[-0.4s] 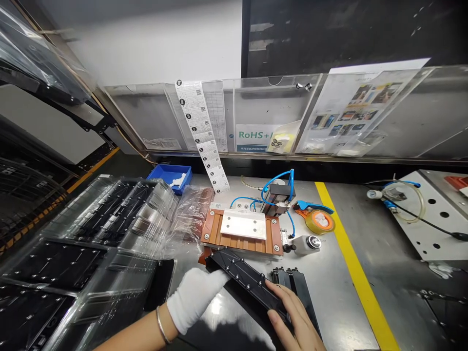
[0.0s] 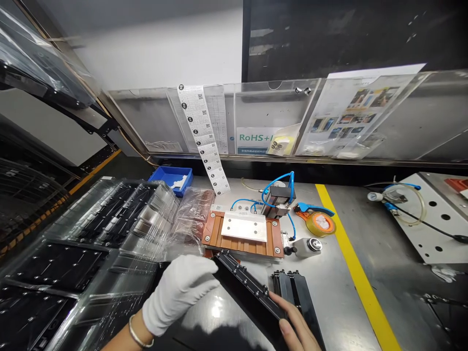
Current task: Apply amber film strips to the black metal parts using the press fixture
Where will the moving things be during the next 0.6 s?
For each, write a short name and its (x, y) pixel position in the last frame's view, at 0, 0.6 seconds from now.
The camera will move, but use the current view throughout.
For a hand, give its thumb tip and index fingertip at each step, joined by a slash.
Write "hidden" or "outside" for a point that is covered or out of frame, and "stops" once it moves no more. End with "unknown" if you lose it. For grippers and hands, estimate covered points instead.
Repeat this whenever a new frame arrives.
long black metal part: (235, 302) (213, 321)
left hand: (209, 276)/(215, 267) (203, 264)/(217, 286)

